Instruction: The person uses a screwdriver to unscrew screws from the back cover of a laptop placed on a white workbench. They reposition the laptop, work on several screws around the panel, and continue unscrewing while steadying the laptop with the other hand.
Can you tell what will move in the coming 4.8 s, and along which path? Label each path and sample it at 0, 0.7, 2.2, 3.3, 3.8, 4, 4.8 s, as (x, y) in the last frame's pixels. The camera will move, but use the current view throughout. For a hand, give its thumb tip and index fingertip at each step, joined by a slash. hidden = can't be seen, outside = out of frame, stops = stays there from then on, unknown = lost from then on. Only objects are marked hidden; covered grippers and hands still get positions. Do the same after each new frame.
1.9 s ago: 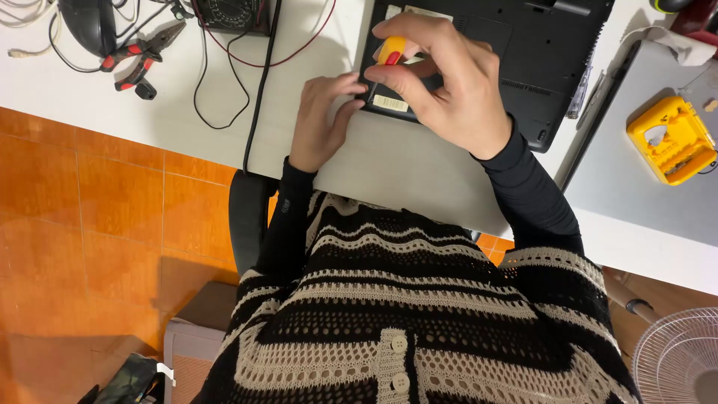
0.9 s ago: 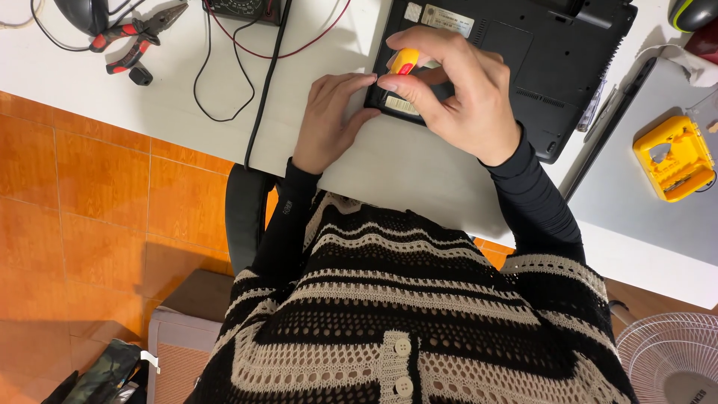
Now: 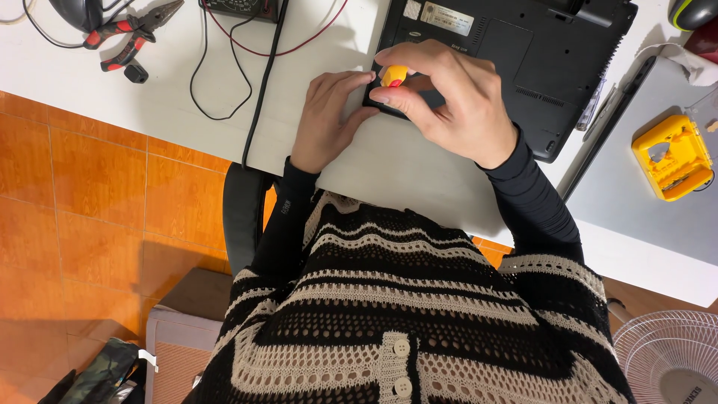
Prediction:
yellow and red screwdriver: (393, 77) (390, 87) hidden (415, 95) (412, 99) (415, 96) (426, 88)
left hand: (374, 111)/(368, 75) (373, 110)/(367, 79) (374, 115)/(368, 91) (377, 103)/(369, 81) stops
right hand: (376, 96)/(396, 60) (397, 87)/(382, 73) (398, 127)/(392, 100) (402, 133)/(395, 93) (406, 107)/(392, 91) (394, 110)/(394, 90) (397, 127)/(395, 109)

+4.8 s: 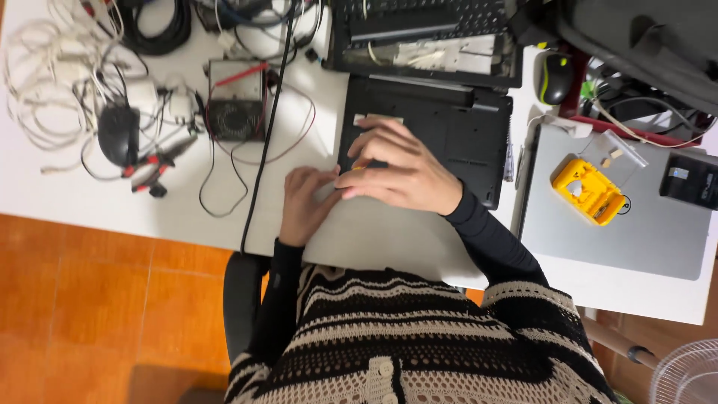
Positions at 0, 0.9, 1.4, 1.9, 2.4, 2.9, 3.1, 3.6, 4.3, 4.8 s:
left hand: (342, 193)/(334, 175) (344, 194)/(333, 178) (340, 191)/(331, 177) (341, 193)/(333, 176) (340, 193)/(332, 175) (342, 194)/(333, 176) (345, 193)/(336, 178) (349, 196)/(344, 175) (352, 206)/(348, 190) (349, 205)/(344, 190)
right hand: (347, 198)/(340, 185) (357, 190)/(337, 178) (355, 188)/(339, 178) (352, 197)/(337, 184) (355, 201)/(341, 185) (355, 202)/(339, 183) (360, 189)/(341, 178) (366, 187)/(346, 174) (359, 220)/(345, 210) (361, 209)/(341, 199)

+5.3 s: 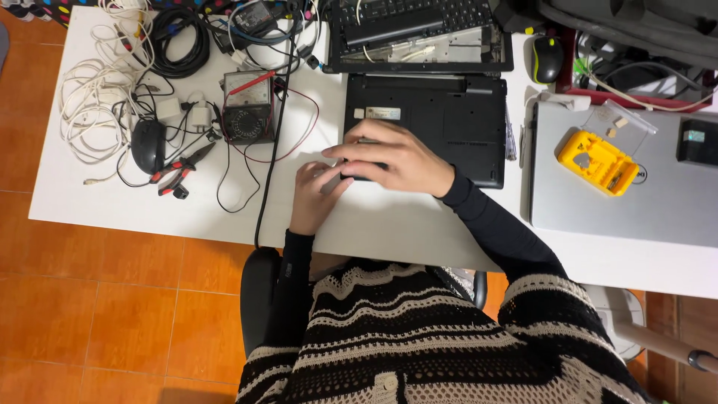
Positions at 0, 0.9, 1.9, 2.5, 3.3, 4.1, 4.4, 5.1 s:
yellow and red screwdriver: hidden (352, 149) (353, 152) (348, 147) (415, 90) (395, 54) (388, 58) (379, 66)
left hand: (349, 182)/(343, 164) (348, 183)/(340, 159) (348, 184)/(340, 159) (349, 186)/(341, 161) (351, 179)/(337, 153) (314, 87)/(322, 74) (330, 92)/(335, 77) (344, 117)/(341, 86)
right hand: (346, 171)/(329, 155) (356, 150)/(341, 142) (350, 158)/(343, 140) (344, 164)/(338, 139) (429, 78)/(437, 56) (411, 43)/(415, 27) (404, 46)/(407, 28) (394, 58)/(396, 40)

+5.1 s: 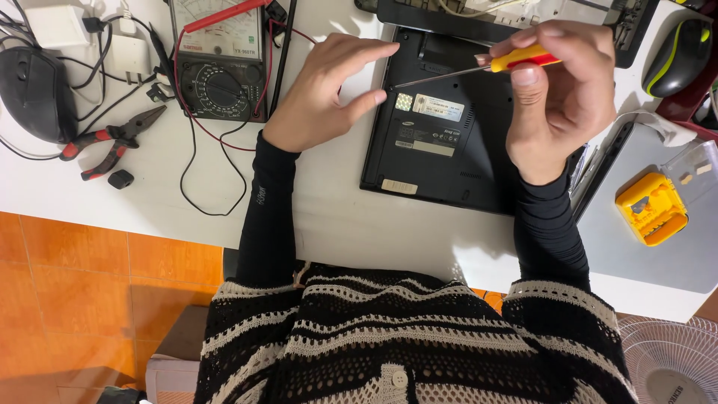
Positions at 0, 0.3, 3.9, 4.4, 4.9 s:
yellow and red screwdriver: (488, 66) (477, 74) (617, 81) (608, 80) (609, 82)
left hand: (381, 97)/(394, 48) (386, 121)/(400, 47) (399, 114)/(404, 21) stops
right hand: (522, 66)/(545, 32) (508, 76)/(524, 46) (686, 89)/(695, 78) (662, 81)/(656, 66) (659, 86)/(652, 69)

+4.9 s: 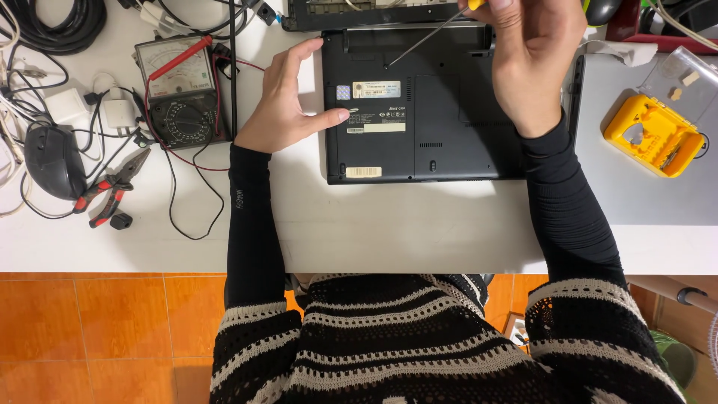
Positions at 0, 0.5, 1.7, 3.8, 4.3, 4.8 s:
yellow and red screwdriver: (462, 11) (453, 18) (407, 9) (401, 17) (390, 33) (407, 7)
left hand: (343, 118)/(319, 43) (344, 119)/(319, 43) (340, 120)/(314, 43) (334, 108)/(306, 27) (333, 108)/(302, 33) (333, 108)/(305, 25)
right hand: outside (485, 4)/(477, 3) (420, 3)/outside (426, 5)/(426, 5) (466, 14)/(464, 30) outside

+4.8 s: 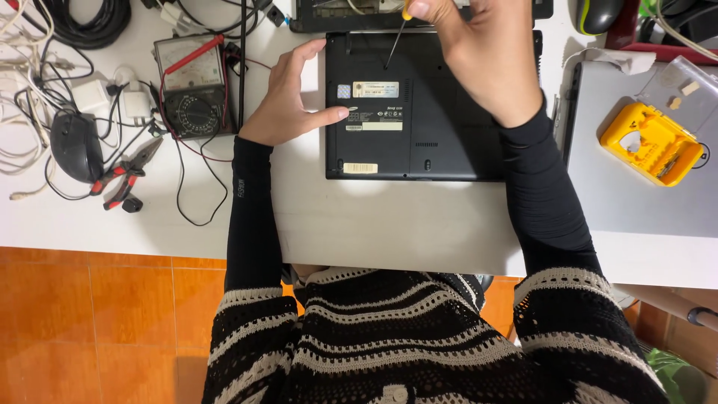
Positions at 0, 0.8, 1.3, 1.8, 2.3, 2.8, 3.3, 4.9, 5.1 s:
yellow and red screwdriver: (405, 19) (397, 6) (395, 5) (399, 5) (398, 13) (397, 11) (388, 7) (671, 95) (673, 97)
left hand: (343, 117)/(321, 44) (339, 118)/(314, 46) (338, 118)/(313, 46) (337, 117)/(313, 46) (338, 119)/(314, 49) (338, 119)/(314, 49) (330, 121)/(307, 53) (309, 120)/(296, 59) (306, 122)/(293, 61)
right hand: (421, 3)/(419, 10) (386, 6)/outside (382, 13)/outside (386, 15)/outside (384, 23)/outside (379, 26)/(388, 1) (373, 29)/outside outside outside

